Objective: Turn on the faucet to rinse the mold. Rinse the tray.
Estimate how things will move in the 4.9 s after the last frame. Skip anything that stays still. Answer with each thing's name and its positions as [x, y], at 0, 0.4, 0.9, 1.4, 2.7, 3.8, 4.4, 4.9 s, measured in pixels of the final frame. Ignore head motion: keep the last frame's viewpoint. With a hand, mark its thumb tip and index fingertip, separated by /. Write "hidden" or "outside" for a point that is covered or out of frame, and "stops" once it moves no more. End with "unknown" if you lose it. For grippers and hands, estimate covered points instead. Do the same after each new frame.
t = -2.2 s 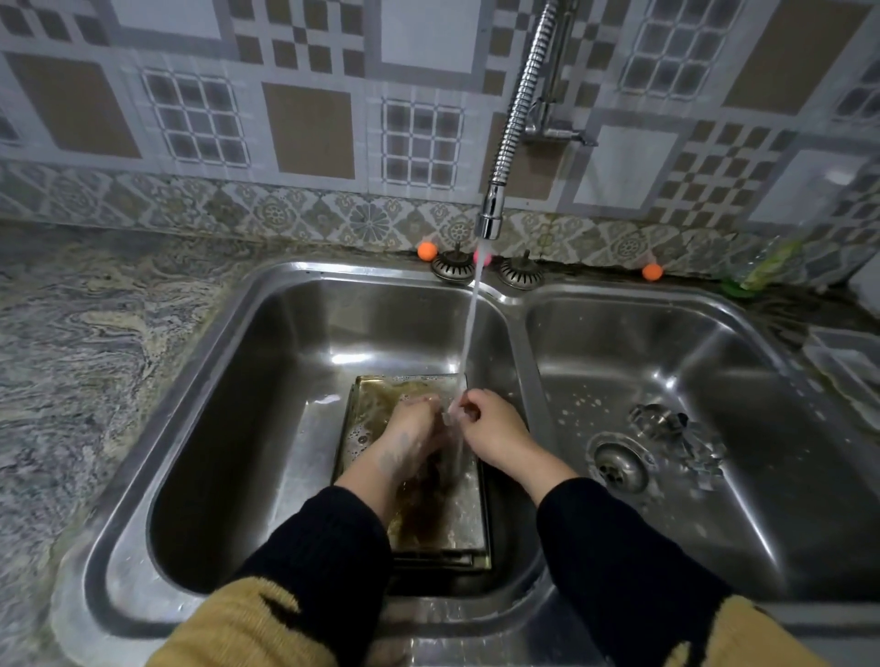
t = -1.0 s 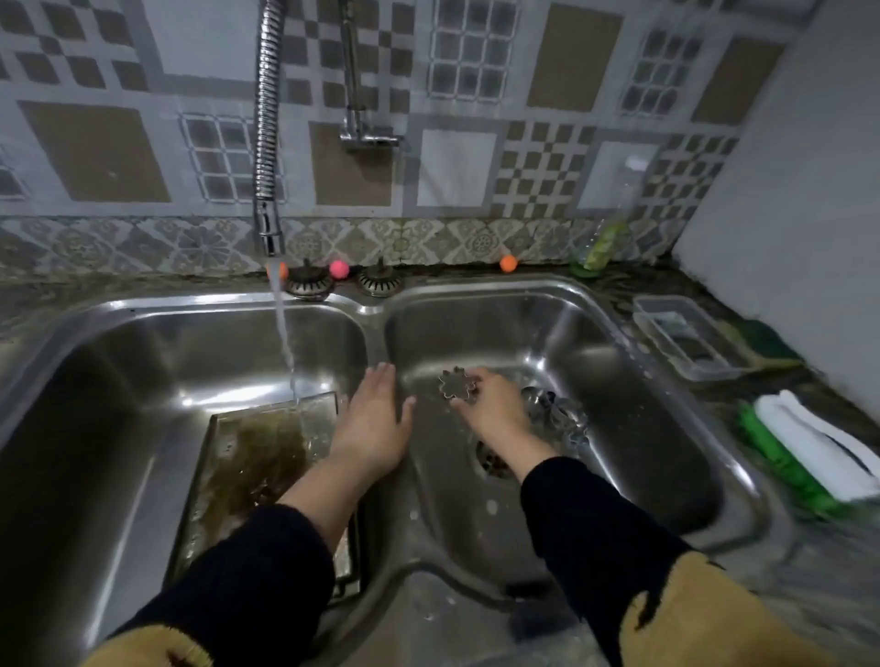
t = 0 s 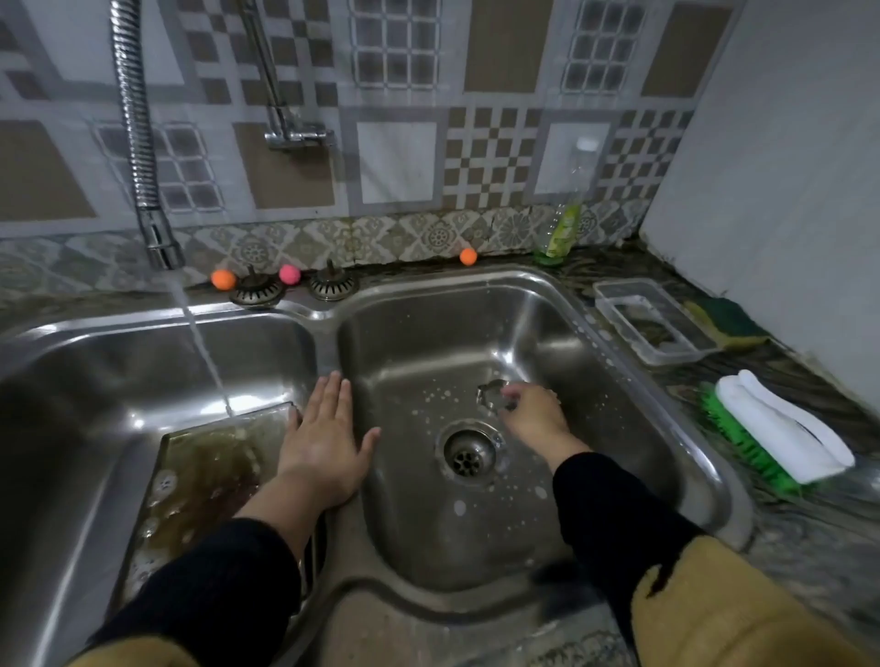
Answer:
stained metal baking tray: [209, 498] [209, 498] [221, 518] [179, 518] [153, 487] [212, 402] [261, 263] [395, 331]
left hand: [374, 418]/[341, 372] [271, 471]/[253, 432] [197, 544]/[154, 500] [221, 501]/[213, 472] [86, 428]/[91, 400] [152, 386]/[140, 369] [211, 360]/[210, 267] [352, 345]/[336, 285]
right hand: [500, 413]/[499, 393] [276, 445]/[266, 429] [247, 513]/[275, 481] [204, 452]/[227, 417] [152, 403]/[197, 378] [303, 269]/[276, 265] [343, 174]/[338, 181] [434, 343]/[469, 314]

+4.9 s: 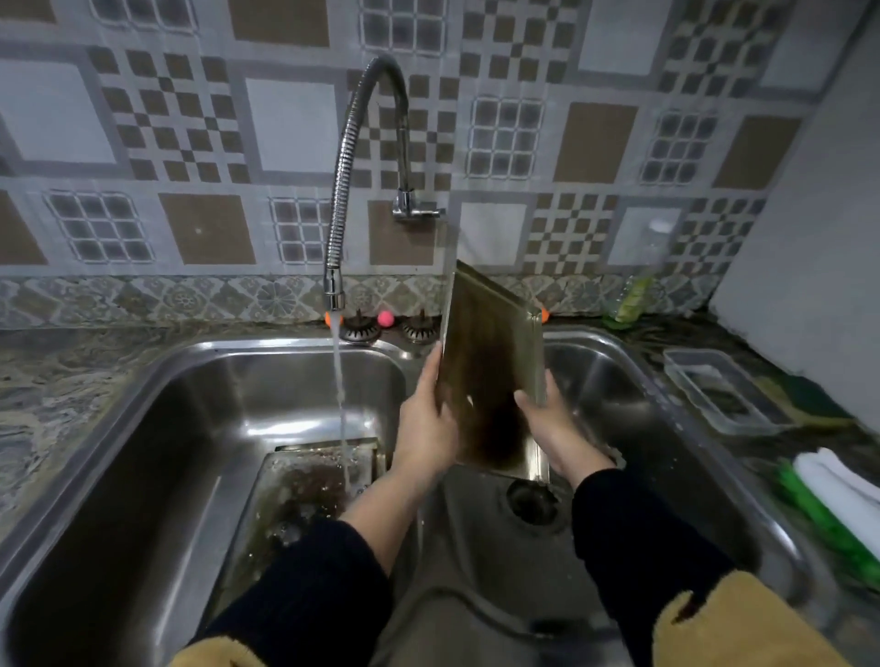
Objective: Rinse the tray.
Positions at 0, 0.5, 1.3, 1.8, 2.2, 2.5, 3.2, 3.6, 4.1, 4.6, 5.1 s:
stained metal baking tray: [491, 374] [507, 480] [475, 481] stops
stained metal baking tray: [296, 512] [296, 512] [296, 512] [305, 536] [291, 531] [275, 522] [297, 466] [270, 474] [274, 399] [263, 439] [328, 423]
left hand: [459, 382]/[450, 332] [452, 455]/[422, 413] [453, 454]/[425, 415] [303, 537]/[291, 490] [286, 543]/[270, 502] [314, 519]/[301, 490] [302, 423]/[272, 391] [228, 426]/[217, 396] [296, 395]/[288, 353] [351, 378]/[354, 342] [292, 421]/[292, 416]
right hand: [517, 389]/[547, 367] [527, 487]/[558, 454] [489, 462]/[496, 441] [337, 510]/[347, 479] [329, 509]/[352, 483] [325, 463]/[335, 435] [350, 396]/[366, 358] [329, 414]/[352, 372] [294, 326]/[340, 329] [353, 346]/[327, 364] [386, 308]/[429, 289]

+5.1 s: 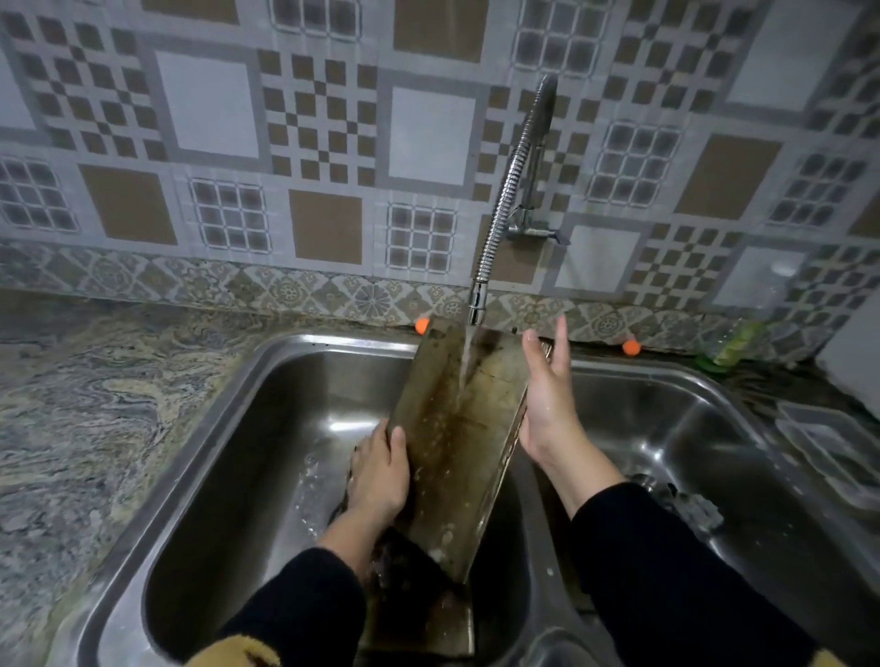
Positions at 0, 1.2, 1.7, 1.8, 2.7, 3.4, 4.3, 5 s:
stained metal baking tray: [458, 437] [635, 386] [640, 507] [636, 520] [603, 528] [590, 514] stops
stained metal baking tray: [419, 605] [419, 605] [419, 605] [419, 605] [419, 605] [417, 539] [392, 518] [415, 503]
left hand: [397, 426]/[388, 420] [572, 363]/[563, 313] [559, 486]/[524, 440] [555, 486]/[523, 437] [549, 480]/[521, 432] [399, 529]/[380, 493] [453, 458]/[453, 428] [388, 409]/[346, 382]
right hand: [523, 327]/[560, 311] [639, 363]/[669, 337] [653, 475]/[674, 447] [649, 492]/[672, 466] [600, 505]/[628, 475] [429, 520]/[443, 483] [459, 438]/[468, 420] [485, 407]/[510, 377]

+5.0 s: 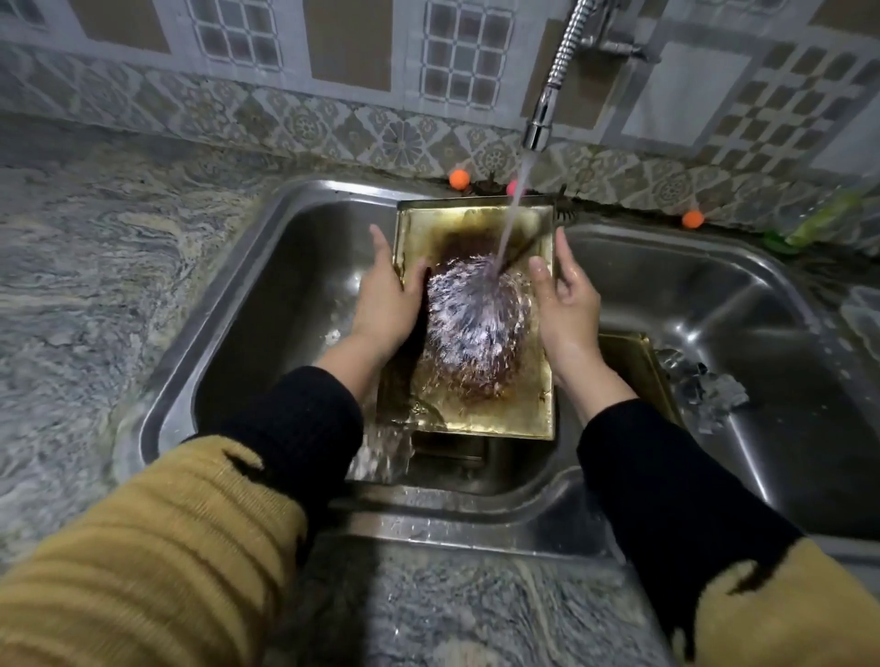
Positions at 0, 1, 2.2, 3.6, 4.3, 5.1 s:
stained metal baking tray: [472, 319] [441, 281] [497, 311] [803, 269] [697, 347] [641, 396]
left hand: [422, 257]/[375, 227] [379, 219]/[380, 202] [475, 196]/[460, 154] [684, 288]/[722, 205] [635, 347]/[617, 303] [594, 366]/[566, 308]
right hand: [531, 259]/[561, 229] [443, 222]/[467, 177] [578, 170]/[618, 130] [753, 239]/[788, 240] [685, 354]/[736, 337] [637, 413]/[653, 384]

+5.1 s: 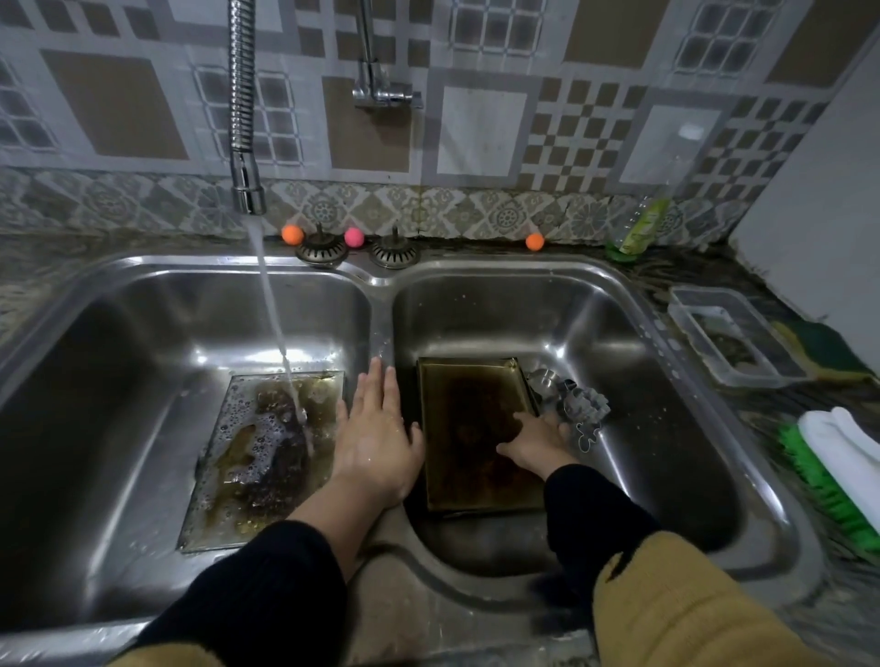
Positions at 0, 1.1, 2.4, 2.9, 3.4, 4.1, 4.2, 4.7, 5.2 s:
stained metal baking tray: [478, 435] [344, 430] stops
stained metal baking tray: [265, 457] [266, 457] [279, 416] [249, 396] [241, 380] [221, 392] [232, 393] [299, 324] [405, 191]
left hand: [419, 414]/[385, 357] [252, 478]/[250, 459] [277, 351]/[283, 315] [175, 363]/[129, 332] [180, 338]/[165, 269] [249, 298]/[247, 241] [247, 266]/[242, 213] [289, 357]/[273, 308] [322, 311]/[335, 209]
right hand: [499, 447]/[518, 411] [286, 463]/[322, 431] [283, 342]/[308, 311] [253, 352]/[287, 302] [176, 255]/[244, 215] [281, 242]/[284, 211] [277, 239]/[278, 205] [374, 229]/[377, 190] [446, 139]/[474, 131]

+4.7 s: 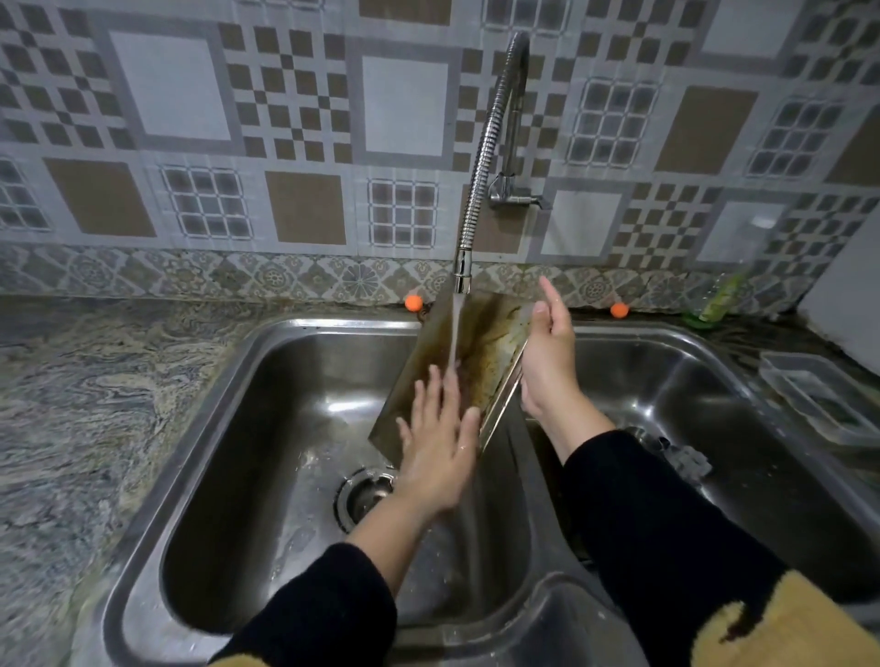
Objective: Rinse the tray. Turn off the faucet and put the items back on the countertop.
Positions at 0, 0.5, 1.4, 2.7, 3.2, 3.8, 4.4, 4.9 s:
stained metal baking tray: [457, 378] [559, 273] [603, 480] [582, 468] stops
chrome faucet handle: [540, 202] [540, 202] [540, 202] [540, 202] [544, 197] [543, 179] stops
left hand: [475, 404]/[450, 364] [508, 367]/[549, 292] [562, 468]/[526, 414] [453, 207]/[477, 215] [467, 215]/[480, 196] [471, 216]/[467, 171] [557, 281]/[568, 198] [673, 431]/[668, 409]
right hand: [543, 303]/[542, 274] [613, 240]/[620, 231] [644, 476]/[674, 436] [553, 266]/[549, 247] [544, 182]/[543, 180] [535, 181]/[549, 169] [620, 331]/[625, 345] [706, 442]/[703, 419]

